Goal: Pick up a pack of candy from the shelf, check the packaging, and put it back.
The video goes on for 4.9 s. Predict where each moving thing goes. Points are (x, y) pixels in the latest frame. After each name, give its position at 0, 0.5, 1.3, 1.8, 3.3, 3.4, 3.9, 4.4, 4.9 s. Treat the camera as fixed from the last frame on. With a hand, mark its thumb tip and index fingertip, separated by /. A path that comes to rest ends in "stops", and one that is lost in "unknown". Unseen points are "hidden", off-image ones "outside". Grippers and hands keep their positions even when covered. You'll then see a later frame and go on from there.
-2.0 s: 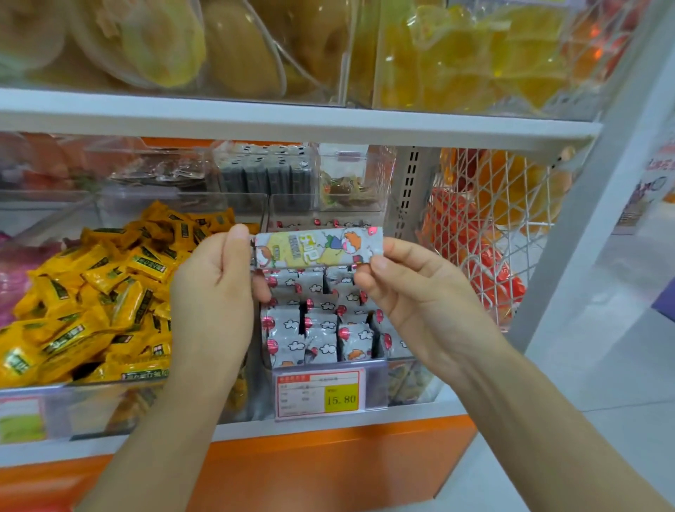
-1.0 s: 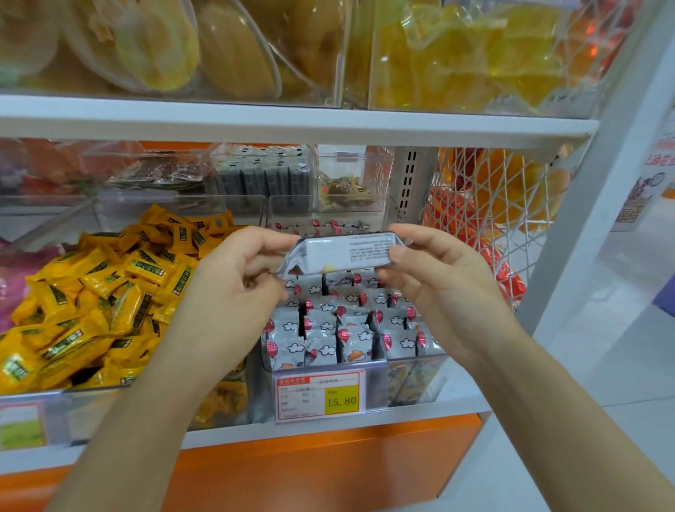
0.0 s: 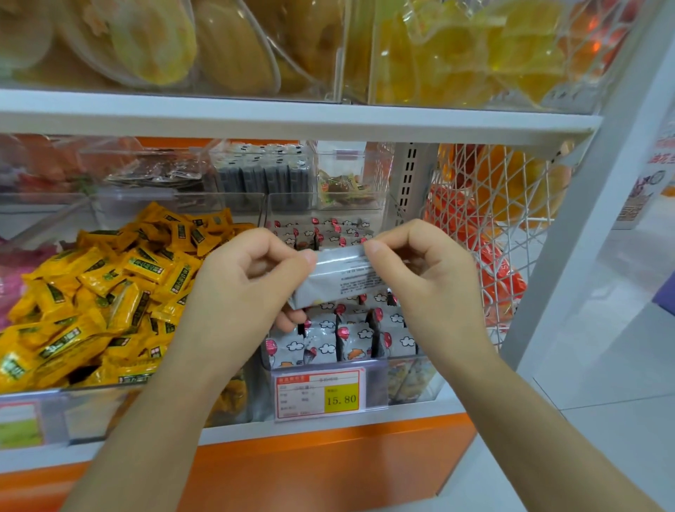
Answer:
silver cartoon candy pack: (337, 274) (343, 262) (341, 202) hidden hidden hidden hidden hidden hidden
left hand: (309, 252)/(300, 270) (337, 271)/(322, 220) (302, 269)/(284, 220) (299, 268)/(288, 220) (254, 221)/(267, 249) (247, 222)/(262, 250) (271, 240)/(277, 239) (269, 235)/(295, 233) (291, 253)/(300, 212)
right hand: (366, 245)/(366, 258) (380, 233)/(376, 255) (339, 196)/(350, 178) (309, 235)/(300, 244) (385, 244)/(379, 252) (380, 245)/(365, 246) (386, 253)/(383, 244) (389, 249)/(395, 244) (367, 254)/(362, 235)

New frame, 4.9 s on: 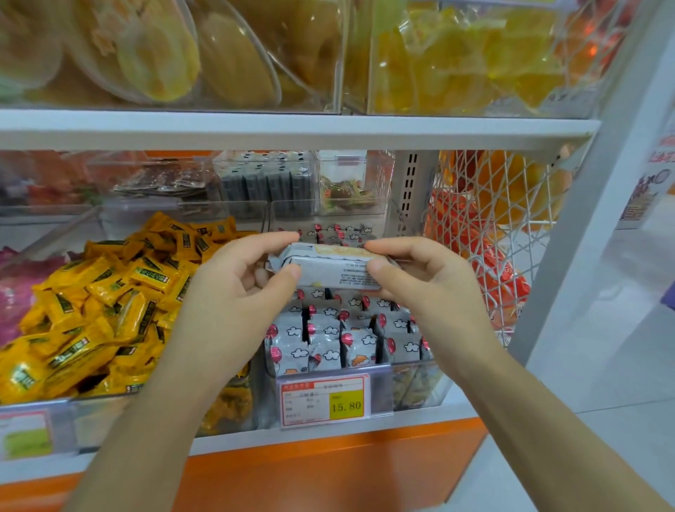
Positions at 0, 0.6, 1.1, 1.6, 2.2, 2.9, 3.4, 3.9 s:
silver cartoon candy pack: (331, 266) (340, 282) (348, 253) (318, 209) hidden hidden hidden hidden
silver cartoon candy pack: hidden hidden hidden hidden hidden (319, 206) (329, 249) (329, 249)
left hand: (294, 261)/(302, 221) (305, 257)/(298, 276) (333, 256)/(315, 232) (305, 272)/(300, 245) (303, 270)/(304, 250) (297, 260)/(291, 234) (262, 238)/(283, 273) (254, 232)/(280, 260)
right hand: (369, 260)/(364, 243) (370, 251)/(364, 257) (371, 240)/(374, 234) (308, 201)/(318, 189) (309, 208)/(301, 214) (339, 178)/(343, 182) (381, 248)/(380, 250) (380, 256)/(385, 243)

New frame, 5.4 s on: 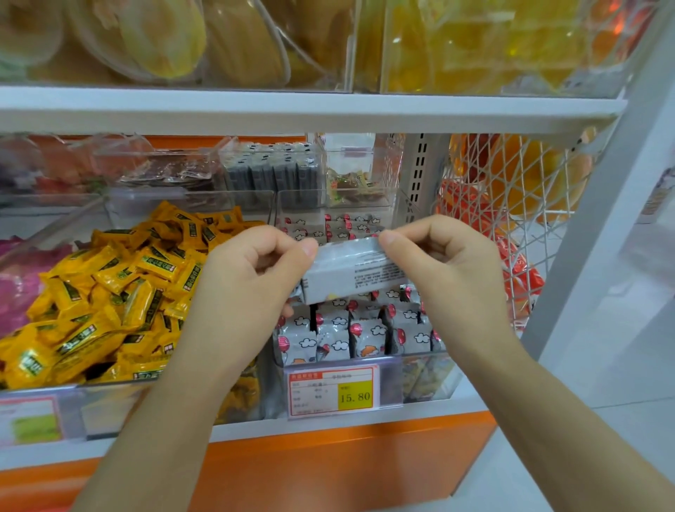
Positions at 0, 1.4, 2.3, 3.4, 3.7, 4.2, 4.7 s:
silver cartoon candy pack: (368, 339) (368, 339) (366, 336) (352, 239) (371, 249) (363, 259) (369, 278)
left hand: (309, 239)/(313, 263) (317, 267)/(321, 244) (340, 315)/(325, 280) (273, 228)/(307, 281) (308, 251)/(332, 260) (327, 258)/(325, 218) (350, 279)/(351, 260)
right hand: (383, 233)/(381, 247) (301, 205)/(306, 205) (367, 323)/(355, 310) (415, 251)/(407, 240) (433, 239)/(435, 235) (407, 254)/(406, 232) (410, 244)/(415, 258)

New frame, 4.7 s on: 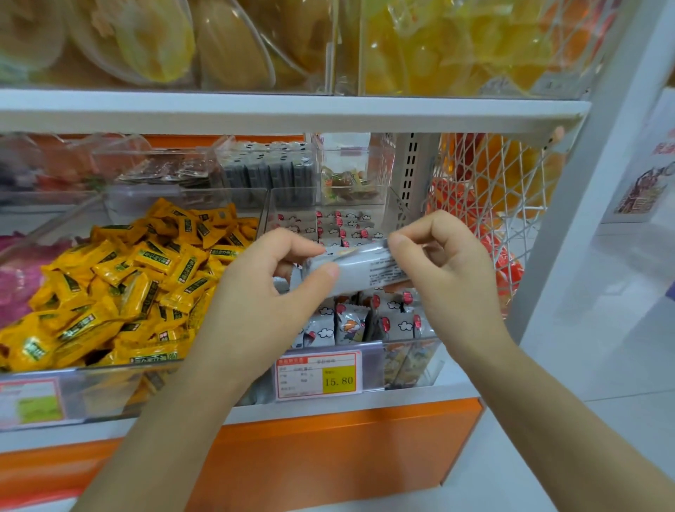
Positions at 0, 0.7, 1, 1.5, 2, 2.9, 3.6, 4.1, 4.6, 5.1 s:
silver cartoon candy pack: (350, 268) (383, 249) (387, 280) (351, 333) (358, 330) hidden hidden hidden hidden hidden
silver cartoon candy pack: hidden hidden hidden hidden hidden (335, 234) (342, 238) (329, 248) (341, 263) (392, 225)
left hand: (332, 268)/(333, 251) (356, 264)/(355, 242) (340, 311)/(345, 304) (325, 295)/(337, 292) (318, 285)/(328, 276) (275, 226)/(295, 242) (292, 253)/(305, 212) (292, 237)/(299, 214) (307, 243)/(313, 255) (338, 259)/(333, 225)
right hand: (390, 236)/(393, 249) (396, 235)/(395, 226) (387, 262)/(392, 238) (354, 319)/(347, 330) (329, 299)/(339, 300) (386, 223)/(375, 219) (386, 223)/(384, 228) (365, 239)/(361, 224) (366, 235)/(370, 253) (405, 215)/(417, 194)

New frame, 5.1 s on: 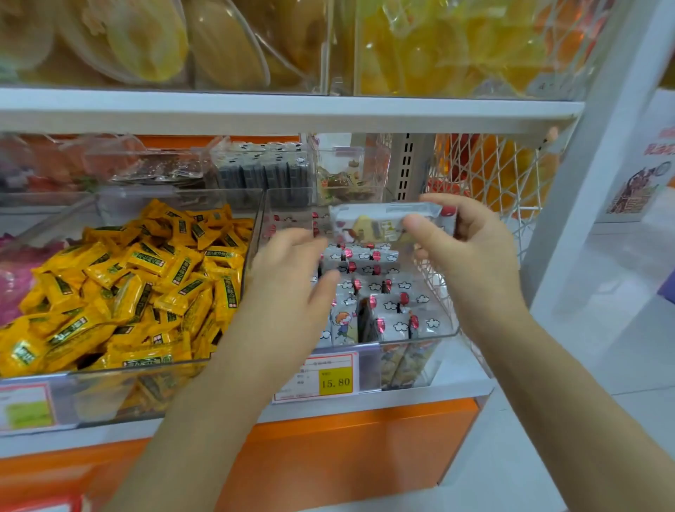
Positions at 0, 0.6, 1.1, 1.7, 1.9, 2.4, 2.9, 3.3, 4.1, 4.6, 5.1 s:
silver cartoon candy pack: (388, 225) (375, 264) (350, 330) hidden hidden hidden hidden hidden hidden hidden hidden
silver cartoon candy pack: hidden hidden hidden (346, 294) (345, 270) (347, 237) (322, 228) (328, 235) (330, 260) (318, 252) (364, 256)
left hand: (334, 259)/(329, 225) (350, 319)/(350, 327) (330, 309)/(336, 307) (307, 282)/(315, 273) (308, 276)/(314, 255) (301, 241)/(314, 236) (248, 225)/(281, 231) (276, 243)/(288, 211) (309, 257)/(314, 228) (275, 229)/(284, 258) (323, 284)/(319, 274)
right hand: (401, 215)/(413, 194) (368, 247)/(377, 227) (348, 306)/(330, 315) (324, 281)/(329, 274) (341, 237)/(346, 244) (397, 210)/(394, 219) (371, 235)/(374, 221) (387, 206)/(386, 228) (363, 230)/(373, 247) (345, 248)/(342, 217) (358, 239)/(372, 219)

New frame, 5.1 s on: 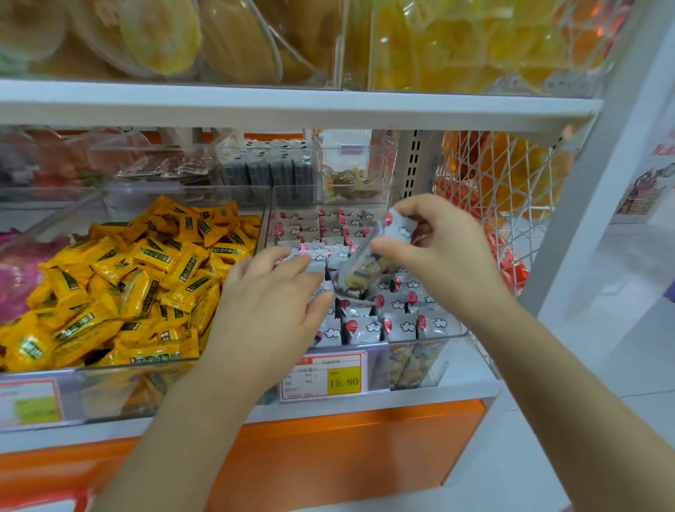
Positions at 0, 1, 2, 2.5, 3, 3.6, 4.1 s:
silver cartoon candy pack: hidden (344, 265) (329, 229) (323, 234) (331, 248) (333, 236) (401, 217)
left hand: (332, 283)/(327, 272) (313, 271)/(317, 250) (264, 214)/(280, 226) (244, 220)/(274, 213) (298, 231)/(309, 211) (280, 218)/(300, 240) (369, 276)/(355, 258)
right hand: (368, 238)/(382, 217) (336, 237)/(341, 248) (383, 211)/(388, 235) (371, 245)/(380, 232) (365, 229)/(361, 223) (357, 247)/(355, 196) (408, 205)/(421, 193)

